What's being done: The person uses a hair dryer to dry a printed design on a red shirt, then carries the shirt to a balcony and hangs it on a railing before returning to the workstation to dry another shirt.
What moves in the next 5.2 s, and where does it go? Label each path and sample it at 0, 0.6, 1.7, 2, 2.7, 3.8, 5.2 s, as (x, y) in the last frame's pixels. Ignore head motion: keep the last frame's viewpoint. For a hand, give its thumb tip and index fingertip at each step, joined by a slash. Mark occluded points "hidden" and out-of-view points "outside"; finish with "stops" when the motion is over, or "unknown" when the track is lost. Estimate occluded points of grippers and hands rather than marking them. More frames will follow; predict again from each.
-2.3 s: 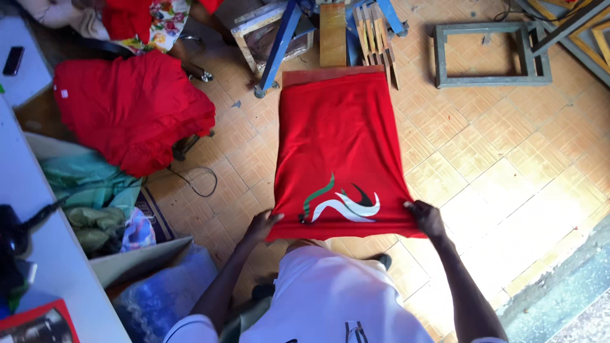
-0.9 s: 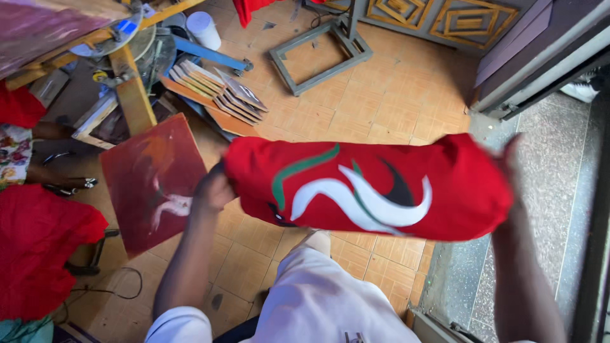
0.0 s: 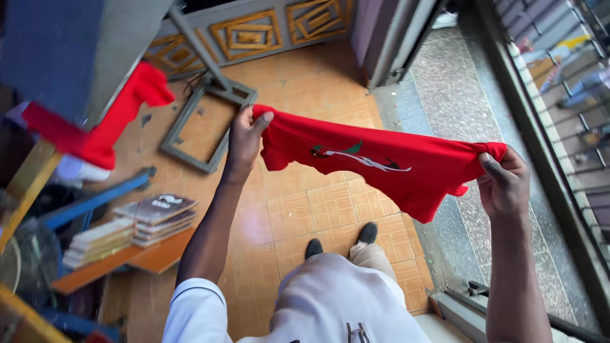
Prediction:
red shirt with white, green and black print: (374, 160) (592, 45) outside outside outside outside outside
left hand: (271, 114)/(270, 110) outside outside outside outside outside (526, 43)/(532, 18)
right hand: (482, 157)/(483, 154) outside outside outside outside outside outside

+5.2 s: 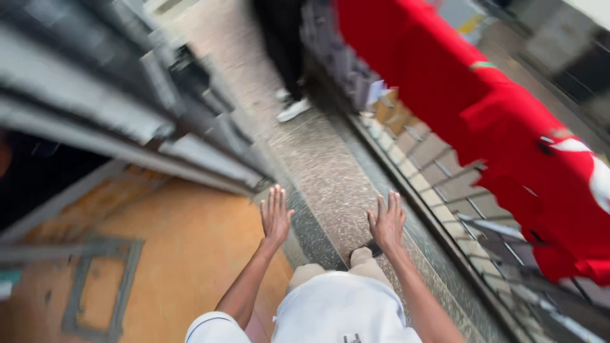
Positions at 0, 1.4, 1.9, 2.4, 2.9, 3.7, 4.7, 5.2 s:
left hand: (292, 211)/(283, 190) outside outside outside outside outside outside outside
right hand: (368, 211)/(380, 196) outside outside outside outside outside outside outside

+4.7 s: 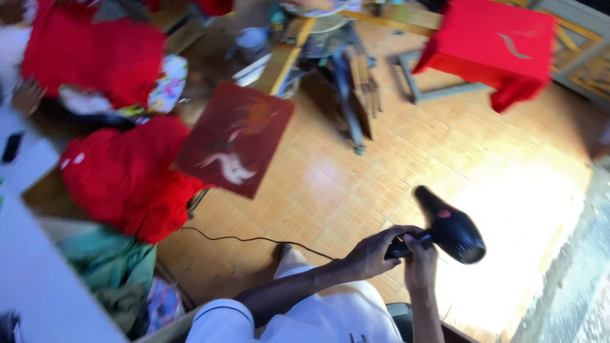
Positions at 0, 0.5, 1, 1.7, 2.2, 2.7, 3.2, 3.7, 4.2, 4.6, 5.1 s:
black hair dryer: (450, 229) (589, 145) (571, 8) (544, 27) (565, 18) (553, 9) (545, 15) (535, 51) (538, 48) (519, 63) (535, 29)
left hand: (398, 259)/(407, 231) (387, 200)/(388, 197) (349, 162)/(348, 157) (363, 193)/(366, 199) unknown
right hand: (404, 236)/(403, 230) (500, 190)/(511, 182) (511, 84)/(512, 83) (471, 83)/(470, 91) (484, 78)/(485, 84) (478, 75)/(480, 83) (477, 78)/(478, 85) (470, 101)/(469, 112) (470, 103)/(468, 113) (457, 111)/(459, 119) (450, 112)/(455, 119)

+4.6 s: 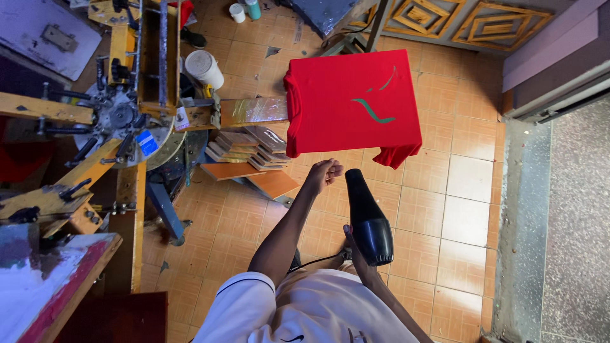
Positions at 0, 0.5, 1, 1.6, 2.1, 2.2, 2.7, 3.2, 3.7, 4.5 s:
black hair dryer: (368, 221) (359, 215) (349, 220) (341, 222) (340, 216) (342, 212) (338, 194) (311, 167) (294, 152) (317, 150)
left hand: (336, 157)/(339, 161) (348, 170)/(358, 182) (355, 176)/(363, 189) (348, 177)/(364, 190) (337, 189)/(348, 185) (332, 200)/(344, 192) (344, 210)/(342, 195) (324, 194)/(325, 188) (303, 179)/(306, 172) (313, 172)/(316, 164)
right hand: (340, 231)/(346, 235) (333, 236)/(342, 239) (325, 240)/(331, 237) (329, 244)/(331, 237) (334, 234)/(334, 225) (337, 230)/(336, 221) (337, 217)/(345, 207) (345, 172)/(353, 150) (313, 154)/(319, 131) (343, 152)/(349, 128)

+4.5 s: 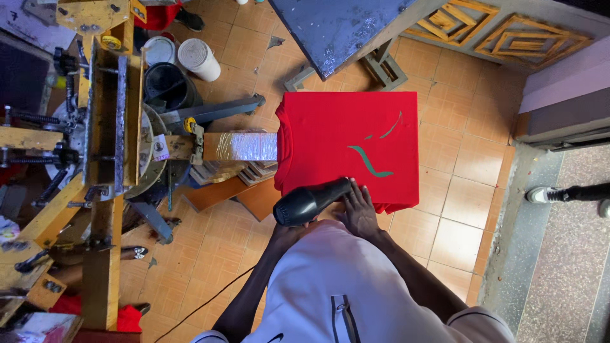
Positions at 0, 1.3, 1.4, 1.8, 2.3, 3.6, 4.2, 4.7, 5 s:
black hair dryer: (306, 203) (302, 208) (299, 208) (313, 212) (306, 204) (253, 203) (297, 206) (310, 205) (296, 204)
left hand: (300, 228)/(304, 219) (281, 213)/(296, 215) (291, 214)/(299, 213) (312, 224)/(311, 215) (310, 230)/(306, 217) (270, 225)/(260, 209) (298, 232)/(293, 215) (304, 228)/(302, 219) (299, 225)/(295, 211)
right hand: (333, 211)/(342, 184) (320, 193)/(316, 179) (318, 199)/(324, 178) (351, 204)/(363, 183) (340, 208)/(356, 186) (273, 186)/(268, 173) (343, 207)/(355, 186) (339, 203)/(350, 183) (314, 190)/(313, 167)

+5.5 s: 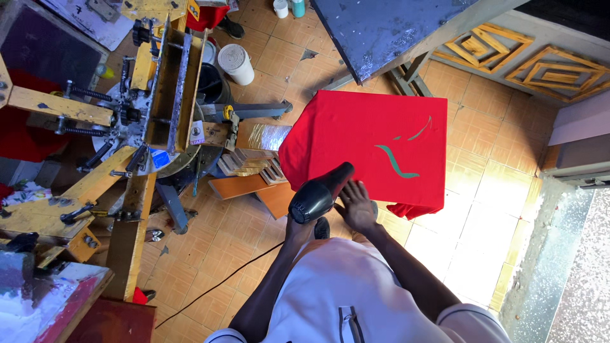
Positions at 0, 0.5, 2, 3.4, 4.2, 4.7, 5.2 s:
black hair dryer: (317, 194) (320, 194) (317, 193) (336, 201) (325, 197) (325, 194) (299, 195)
left hand: (307, 212)/(306, 200) (322, 214)/(319, 198) (320, 216)/(316, 200) (332, 228)/(336, 225) (328, 223)/(332, 220) (323, 221)/(327, 219) (308, 224)/(306, 210)
right hand: (333, 205)/(337, 188) (384, 203)/(402, 188) (351, 195)/(360, 171) (371, 176)/(394, 160) (396, 150)/(421, 137) (365, 182)/(381, 159) (396, 140)/(415, 122)

